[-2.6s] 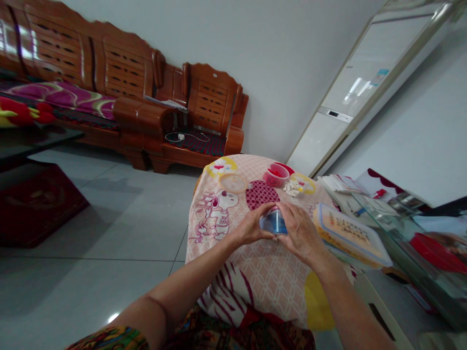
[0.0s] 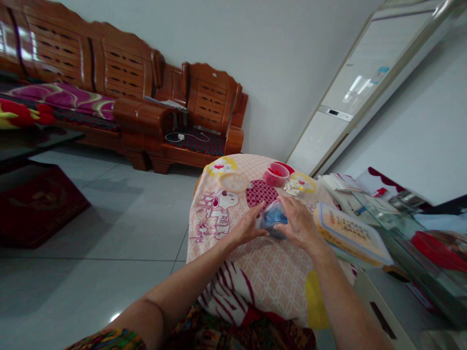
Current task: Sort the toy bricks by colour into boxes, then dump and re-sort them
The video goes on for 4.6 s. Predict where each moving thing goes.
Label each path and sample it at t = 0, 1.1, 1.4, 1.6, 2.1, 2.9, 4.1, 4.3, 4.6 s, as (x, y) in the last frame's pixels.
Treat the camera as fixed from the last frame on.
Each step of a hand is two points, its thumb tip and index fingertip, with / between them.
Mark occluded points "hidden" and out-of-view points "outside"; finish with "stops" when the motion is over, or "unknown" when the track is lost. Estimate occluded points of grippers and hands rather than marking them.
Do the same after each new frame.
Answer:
clear rectangular box of blue bricks with pink-trimmed lid: (274, 220) (289, 220) (288, 220) (288, 221) (289, 224) (299, 252) (360, 229) (360, 230) (366, 230)
left hand: (269, 235)/(266, 203) (288, 236)/(288, 204) (288, 235)/(287, 206) (287, 235)/(287, 206) (287, 235)/(286, 206) (304, 291)/(309, 248) (263, 230)/(264, 218) stops
right hand: (277, 223)/(274, 198) (288, 231)/(290, 206) (287, 230)/(289, 207) (288, 228)/(289, 207) (292, 217)/(288, 216) (325, 242)/(312, 241) (396, 243)/(384, 243) (399, 252)/(387, 251) (348, 252)/(339, 253)

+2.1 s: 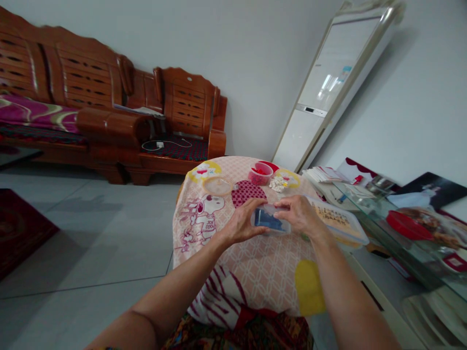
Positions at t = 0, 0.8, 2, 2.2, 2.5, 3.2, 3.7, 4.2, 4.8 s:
clear rectangular box of blue bricks with pink-trimmed lid: (271, 220) (283, 246) (339, 215) (340, 216) stops
small clear box of white bricks: (277, 183) (277, 183) (277, 183) (277, 183) (277, 183) (277, 183) (280, 180) (271, 204) (268, 217)
small yellow toy brick: hidden hidden hidden hidden hidden hidden hidden (266, 210) (296, 227)
left hand: (271, 231)/(268, 203) (291, 282)/(291, 240) (251, 229)/(251, 218) (251, 229)/(251, 218) (252, 231)/(254, 220) (278, 202)/(282, 191) (279, 196)/(283, 195) (258, 210)/(254, 215) (252, 210)/(255, 209)
right hand: (275, 213)/(272, 212) (307, 233)/(296, 233) (369, 224)/(360, 225) (373, 232)/(364, 232) (330, 239)/(322, 241) (291, 236)/(287, 244) stops

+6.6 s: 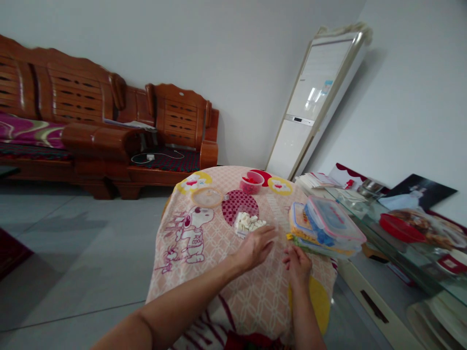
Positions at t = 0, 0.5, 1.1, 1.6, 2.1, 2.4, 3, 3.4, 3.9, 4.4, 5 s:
left hand: (272, 244)/(280, 235) (210, 209)/(212, 201) (208, 211)/(194, 198) (198, 208)/(190, 201) (204, 209)/(203, 203) (207, 209)/(206, 206) (214, 201)/(217, 196) (246, 227)/(257, 228) (242, 217)/(240, 205) (243, 220)/(241, 207) (242, 222)/(241, 208)
right hand: (291, 245)/(287, 247) (289, 246)/(285, 249) (288, 246)/(285, 248) (288, 246)/(285, 249) (288, 246)/(285, 249) (288, 246)/(285, 249) (288, 246)/(285, 248) (288, 246)/(285, 248) (288, 240)/(282, 239) (282, 240)/(280, 232) (279, 221)/(276, 216)

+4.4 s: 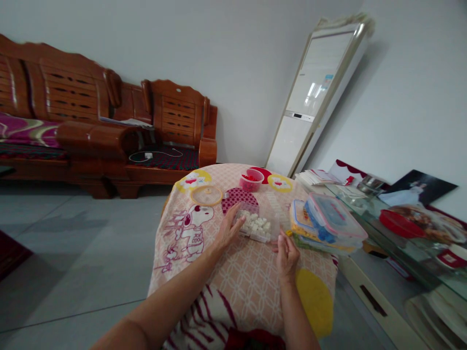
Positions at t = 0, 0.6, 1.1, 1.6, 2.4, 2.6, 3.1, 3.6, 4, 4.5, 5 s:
left hand: (243, 218)/(241, 205) (242, 220)/(241, 205) (240, 207)/(241, 206) (243, 202)/(238, 210) (242, 205)/(238, 212) stops
right hand: (283, 237)/(281, 230) (279, 218)/(277, 213) (277, 221)/(275, 215) (279, 220)/(277, 218) (279, 218)/(275, 223) (279, 217)/(276, 224) (278, 219)/(274, 222) (279, 220)/(274, 217) (279, 222)/(275, 217) (279, 225)/(277, 219) (279, 226)/(277, 223)

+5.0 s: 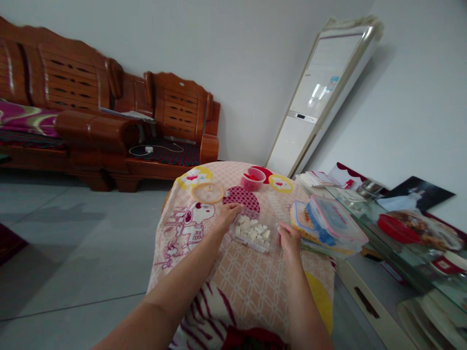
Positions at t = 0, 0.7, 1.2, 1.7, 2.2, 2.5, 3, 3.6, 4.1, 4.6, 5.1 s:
small clear box of white bricks: (253, 231) (253, 232) (254, 231) (254, 232) (254, 231) (254, 231) (262, 228) (271, 225) stops
left hand: (244, 206)/(243, 212) (241, 223)/(240, 217) (238, 219)/(247, 210) (240, 212)/(246, 208) (244, 205)/(239, 213) (246, 204)/(239, 212) (243, 201)/(246, 206) (240, 205)/(241, 204) (251, 193)/(255, 182) (250, 189)/(255, 181) (247, 190)/(250, 190)
right hand: (279, 227)/(276, 224) (279, 227)/(274, 233) (280, 228)/(276, 220) (279, 228)/(275, 221) (279, 229)/(276, 221) (278, 228)/(276, 222) (284, 233)/(284, 240) (292, 243)/(288, 244) stops

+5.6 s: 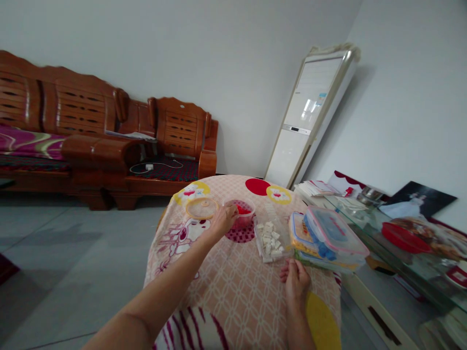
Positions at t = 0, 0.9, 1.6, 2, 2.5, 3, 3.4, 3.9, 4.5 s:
round clear tub of red bricks: (240, 215) (235, 233) (235, 233) (235, 233) (235, 233) (235, 233) (235, 234) (230, 240) (235, 257)
round clear lid with orange rim: (202, 208) (202, 207) (216, 195) (235, 218) (235, 221) (236, 223) (237, 223) (231, 229) (236, 247)
left hand: (237, 216)/(239, 218) (206, 220)/(203, 217) (199, 192)/(204, 195) (220, 208)/(219, 216) unknown
right hand: (291, 259)/(286, 261) (291, 259)/(287, 261) (291, 259)/(287, 262) (291, 259)/(286, 262) (291, 259)/(286, 262) (291, 258)/(286, 261) (291, 259)/(286, 262) (291, 259)/(286, 263) (262, 250)/(260, 267)

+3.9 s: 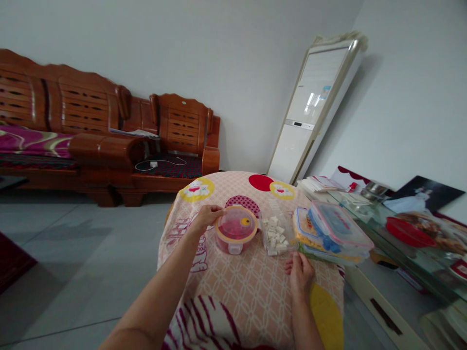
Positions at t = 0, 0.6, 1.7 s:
round clear tub of red bricks: (236, 233) (241, 249) (241, 251)
round clear lid with orange rim: (236, 224) (242, 240) (242, 243)
left hand: (228, 211)/(226, 215) (232, 223)/(229, 227) (231, 224)/(228, 228)
right hand: (296, 251)/(290, 256) (268, 242)/(266, 259) (265, 246)/(263, 244)

